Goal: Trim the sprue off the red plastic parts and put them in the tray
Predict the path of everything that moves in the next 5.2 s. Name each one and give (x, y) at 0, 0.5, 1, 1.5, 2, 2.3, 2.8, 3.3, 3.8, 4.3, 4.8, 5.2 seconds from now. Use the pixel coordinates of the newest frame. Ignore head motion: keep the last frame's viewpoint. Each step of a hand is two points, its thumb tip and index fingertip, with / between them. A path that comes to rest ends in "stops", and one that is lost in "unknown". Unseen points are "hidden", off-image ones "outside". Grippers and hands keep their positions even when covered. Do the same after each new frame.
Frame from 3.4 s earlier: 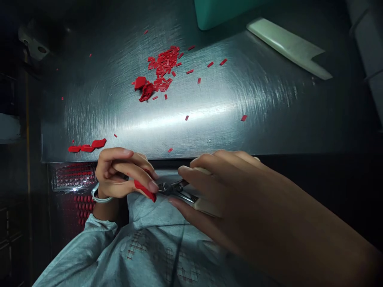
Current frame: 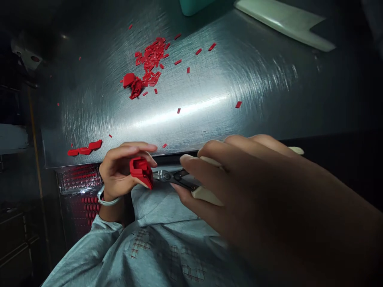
metal side cutters with cream handles: (180, 179) (180, 177) (181, 175) (180, 174) (179, 173) (178, 173) (178, 174) (177, 174) (178, 176) (179, 175) (180, 173) (190, 166)
small red plastic part: (141, 171) (145, 167) (146, 168) (145, 166) (144, 166) (144, 166) (142, 166) (142, 166) (142, 169) (144, 170) (140, 169) (60, 158)
left hand: (146, 188)/(133, 153) (139, 173)/(148, 152) (144, 176)/(150, 153) (142, 169)/(149, 153) (143, 168)/(149, 153) (143, 167)/(148, 153) (142, 167)/(147, 153) (141, 168)/(147, 153) (142, 173)/(147, 156) (146, 177)/(149, 157) (145, 173)/(144, 156) (68, 155)/(64, 153)

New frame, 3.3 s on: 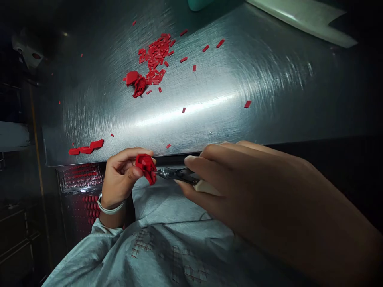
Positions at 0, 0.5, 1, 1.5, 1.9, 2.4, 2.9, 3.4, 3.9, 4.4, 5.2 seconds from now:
metal side cutters with cream handles: (181, 175) (182, 177) (183, 176) (184, 174) (194, 167) (198, 170) (209, 186) (213, 169) (235, 155) (193, 190) (196, 182)
small red plastic part: (146, 167) (146, 170) (148, 171) (144, 171) (62, 157) (73, 151) (63, 153) stops
small red plastic part: (132, 77) (132, 77) (132, 77) (132, 77) (132, 77) (132, 77) (119, 87) (93, 117) (159, 167) (120, 195) (129, 190)
left hand: (144, 169)/(151, 153) (146, 174)/(150, 156) (150, 179)/(153, 158) (148, 174)/(148, 157) (69, 154)/(65, 152) (71, 145)/(68, 153) (132, 97)/(137, 83) (132, 121)/(129, 111) (183, 170)/(177, 150) (159, 193)/(136, 177) (160, 193)/(130, 182)
right hand: (191, 169)/(197, 181) (189, 168)/(193, 173) (187, 167)/(190, 170) (180, 169)/(189, 170) (183, 174)/(190, 161) (187, 180)/(196, 163) (194, 183)/(196, 171) (184, 174)/(178, 170) (183, 160)/(185, 161) (170, 183)/(166, 171) (177, 177)/(180, 159)

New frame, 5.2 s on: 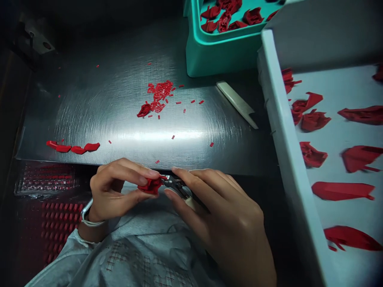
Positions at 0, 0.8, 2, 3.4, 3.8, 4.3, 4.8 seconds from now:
metal side cutters with cream handles: (181, 190) (181, 191) (179, 193) (170, 182) (169, 182) (169, 181) (166, 180)
small red plastic part: (151, 185) (151, 179) (160, 183) (159, 173) (157, 171) (156, 170) (153, 167)
left hand: (156, 195)/(143, 181) (148, 175)/(163, 172) (172, 191)/(174, 179) (164, 175)/(162, 169) (158, 175)/(162, 169) (160, 174)/(159, 166) (159, 170)/(158, 164)
right hand: (169, 185)/(171, 171) (172, 189)/(169, 172) (163, 192)/(165, 197) (174, 180)/(187, 213) (172, 179)/(181, 209) (174, 176)/(177, 204) (170, 174)/(168, 198)

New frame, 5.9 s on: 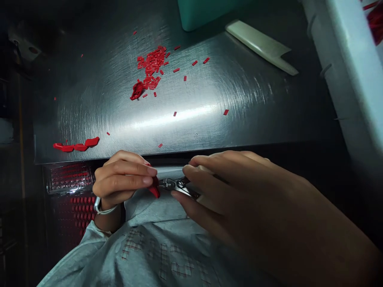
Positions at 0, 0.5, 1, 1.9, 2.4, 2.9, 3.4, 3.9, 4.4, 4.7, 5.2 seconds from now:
metal side cutters with cream handles: (181, 187) (181, 187) (181, 181) (181, 178) (182, 177) (182, 178) (183, 179) (185, 177) stops
small red plastic part: (154, 187) (151, 180) (149, 173) (152, 171) (152, 168) (150, 169) (149, 171) (152, 171) stops
right hand: (175, 189)/(193, 195) (173, 186)/(189, 188) (178, 181)/(192, 185) unknown

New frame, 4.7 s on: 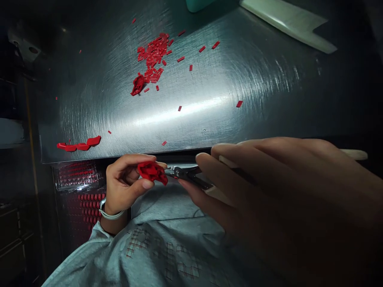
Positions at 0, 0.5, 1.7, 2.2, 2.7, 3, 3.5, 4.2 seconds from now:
metal side cutters with cream handles: (193, 175) (193, 176) (196, 170) (186, 158) (184, 164) (183, 163) (185, 167) (197, 155)
small red plastic part: (153, 171) (154, 171) (153, 165) (163, 174) (163, 172) (164, 171) (163, 173) hidden
left hand: (149, 180)/(151, 159) (153, 179)/(151, 159) (152, 174)/(147, 157) (166, 184)/(158, 167) (168, 184)/(160, 164) (165, 183)/(159, 164) (164, 186)/(162, 162) unknown
right hand: (190, 174)/(198, 173) (189, 174)/(197, 178) (194, 172)/(201, 180) (172, 160)/(194, 181) (175, 167)/(175, 179) (178, 165)/(179, 179) (177, 164)/(175, 179) (176, 156)/(180, 177)

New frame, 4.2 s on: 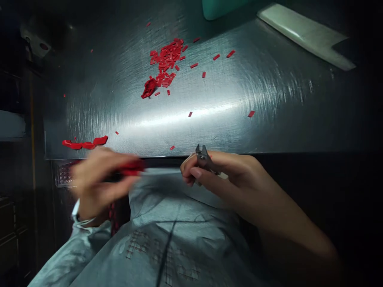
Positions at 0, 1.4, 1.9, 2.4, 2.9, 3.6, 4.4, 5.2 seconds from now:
metal side cutters with cream handles: (207, 163) (207, 184) (214, 190) (179, 185) (172, 188) (174, 186) (175, 182) (175, 180)
small red plastic part: (149, 88) (149, 88) (142, 100) (156, 158) (155, 175) (158, 176) (159, 172) (158, 171)
right hand: (185, 162)/(188, 183) (199, 184)/(199, 183) (197, 187)/(197, 188) (179, 180)/(158, 191) (169, 186)/(166, 204) (168, 186)/(169, 203) (175, 179)/(189, 216) (175, 177)/(190, 211)

